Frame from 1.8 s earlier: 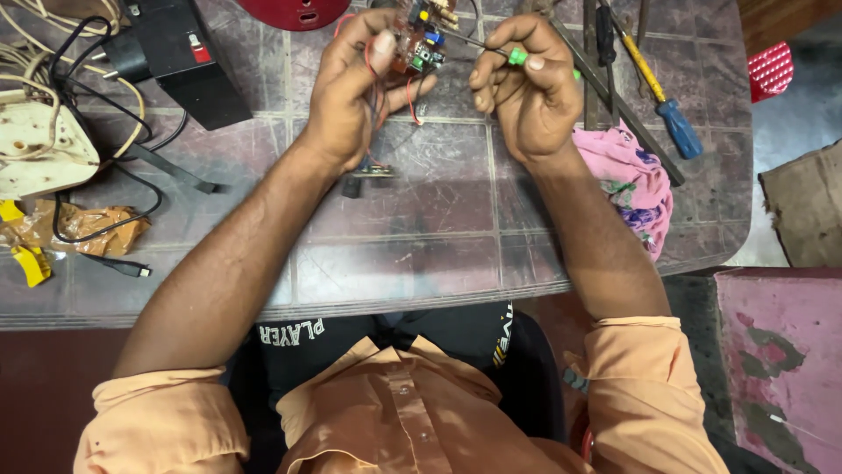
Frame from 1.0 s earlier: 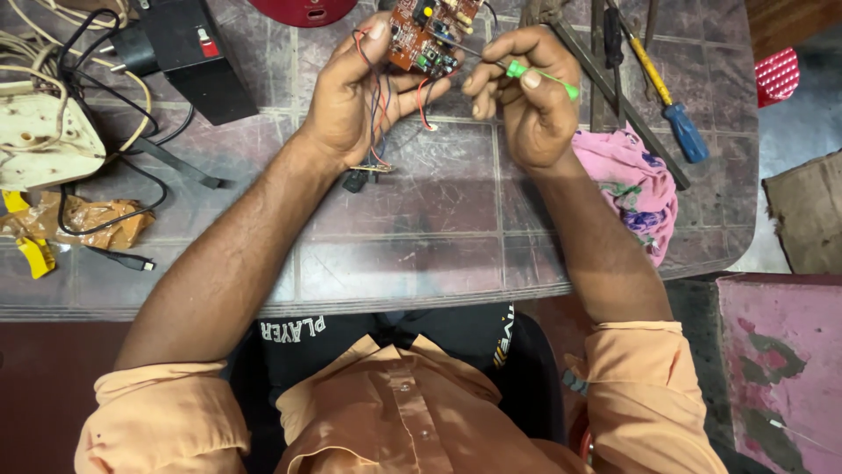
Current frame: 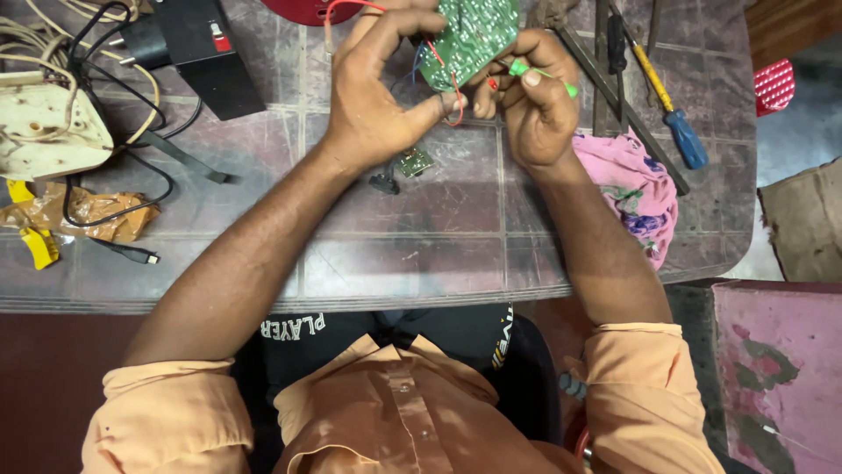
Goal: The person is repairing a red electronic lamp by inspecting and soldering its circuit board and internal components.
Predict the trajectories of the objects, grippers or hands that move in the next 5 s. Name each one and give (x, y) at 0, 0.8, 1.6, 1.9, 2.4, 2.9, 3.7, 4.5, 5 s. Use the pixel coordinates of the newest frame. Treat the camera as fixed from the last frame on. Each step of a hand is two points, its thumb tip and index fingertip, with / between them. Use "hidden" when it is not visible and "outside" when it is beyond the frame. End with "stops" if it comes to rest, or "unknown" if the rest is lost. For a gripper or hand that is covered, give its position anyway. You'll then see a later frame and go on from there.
circuit board with attached wires: (468, 36) (474, 31) (469, 33) (456, 34) (455, 36) (451, 43) (408, 39) (440, 31) (456, 26)
green-handled screwdriver: (518, 68) (521, 63) (522, 73) (496, 97) (488, 101) (487, 106) (506, 116) (527, 70) (541, 60)
left hand: (458, 99)/(435, 23) (418, 93)/(437, 27) (453, 80)/(429, 23) (448, 65)/(422, 22) (435, 72)/(424, 40) (437, 61)/(426, 52) (393, 39)/(420, 12) (405, 30)/(419, 37) (437, 76)/(434, 29)
right hand: (531, 71)/(500, 49) (535, 65)/(500, 46) (510, 64)/(495, 55) (467, 84)/(474, 70) (457, 88)/(471, 74) (450, 100)/(468, 78) (488, 106)/(491, 85) (510, 76)/(505, 55) (525, 63)/(522, 40)

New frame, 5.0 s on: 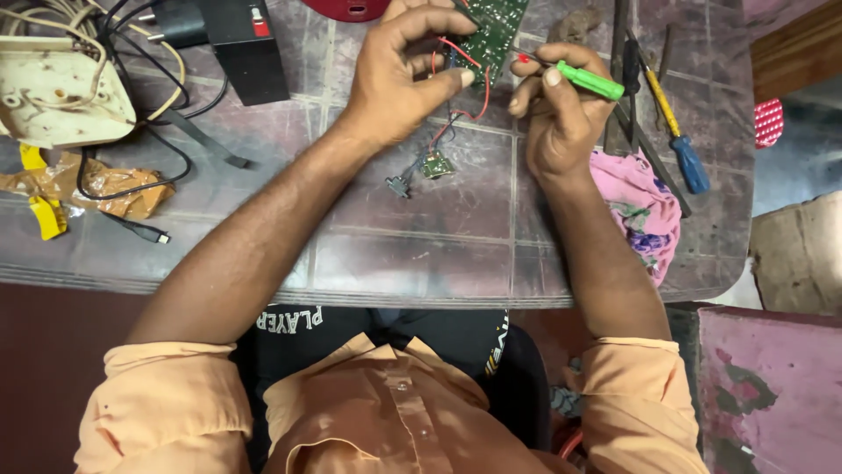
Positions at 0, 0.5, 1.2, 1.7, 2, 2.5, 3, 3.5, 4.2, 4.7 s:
circuit board with attached wires: (488, 32) (463, 21) (453, 39) (460, 47) (467, 36) (473, 27) (473, 25) (471, 24) (462, 22) (457, 39)
green-handled screwdriver: (566, 71) (533, 85) (545, 145) (529, 147) (541, 133) (559, 100) (560, 96) (560, 91) (546, 97) (530, 110)
left hand: (464, 78)/(466, 33) (445, 44)/(447, 16) (411, 50)/(457, 10) (421, 64)/(461, 20) (442, 52)/(455, 20) (455, 50)/(450, 14) (445, 50)/(453, 10) (456, 49)/(445, 15) (449, 50)/(444, 15) (427, 34)/(459, 24)
right hand: (550, 73)/(548, 50) (526, 89)/(522, 59) (531, 145)/(531, 111) (513, 153)/(512, 122) (528, 140)/(521, 109) (554, 112)/(544, 79) (556, 104)/(545, 73) (555, 99)/(545, 67) (539, 103)/(534, 73) (519, 113)/(515, 79)

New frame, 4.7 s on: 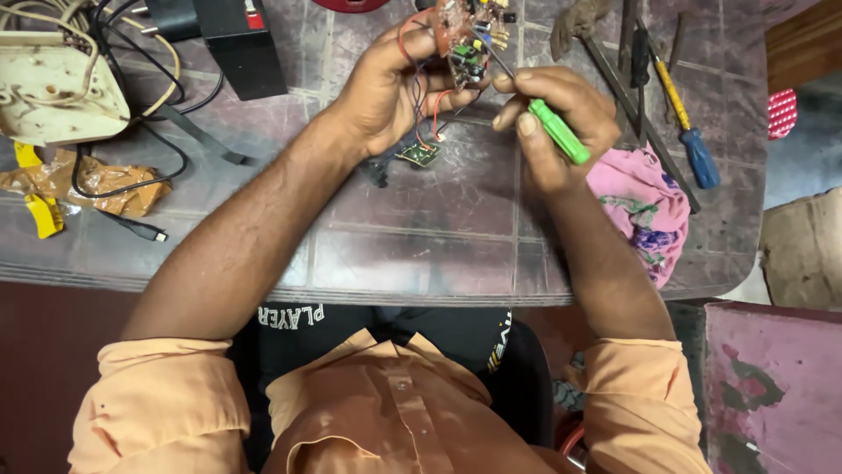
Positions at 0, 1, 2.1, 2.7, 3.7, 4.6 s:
circuit board with attached wires: (464, 34) (481, 49) (479, 50) (472, 48) (484, 31) (479, 30)
green-handled screwdriver: (538, 108) (522, 132) (518, 147) (518, 148) (543, 115) (558, 74)
left hand: (435, 29)/(466, 19) (434, 41)/(476, 33) (433, 46)/(474, 60) (422, 48)/(472, 37) (476, 48)/(451, 10) (470, 50)/(442, 14)
right hand: (527, 111)/(523, 76) (517, 146)/(506, 100) (503, 138)/(494, 110) (509, 138)/(499, 112) (536, 122)/(523, 90) (540, 75)/(543, 47)

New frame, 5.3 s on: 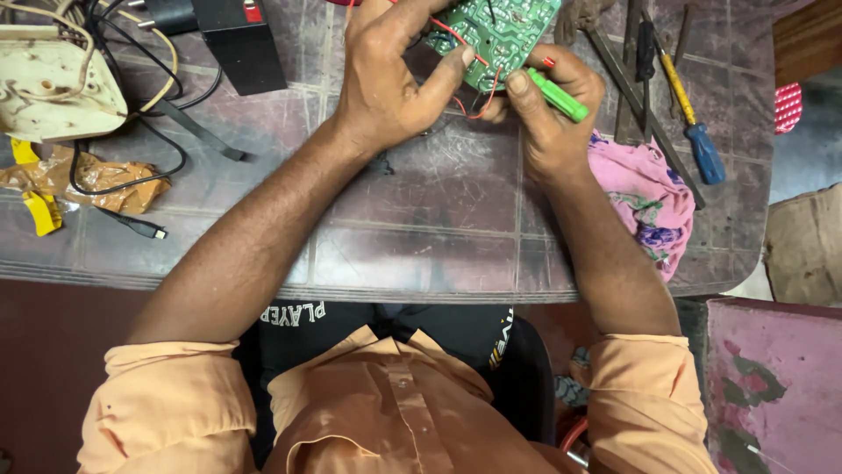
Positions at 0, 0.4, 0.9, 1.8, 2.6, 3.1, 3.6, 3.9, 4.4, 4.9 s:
circuit board with attached wires: (495, 33) (494, 33) (491, 34) (491, 35) (503, 41) (508, 46) stops
green-handled screwdriver: (537, 79) (534, 80) (531, 86) (531, 88) (525, 91) (527, 94) (545, 89) stops
left hand: (462, 52)/(456, 1) (469, 59)/(454, 6) (471, 59)/(455, 2) (468, 64)/(450, 6) (463, 78)/(463, 19) (470, 83)/(474, 26) (459, 77)/(473, 11) (463, 79)/(476, 10) (468, 89)/(489, 16) (471, 82)/(488, 18)
right hand: (513, 75)/(503, 61) (507, 81)/(510, 64) (496, 89)/(501, 67) (494, 93)/(501, 69) (491, 95)/(500, 81) (491, 100)/(498, 80) (524, 97)/(510, 71) stops

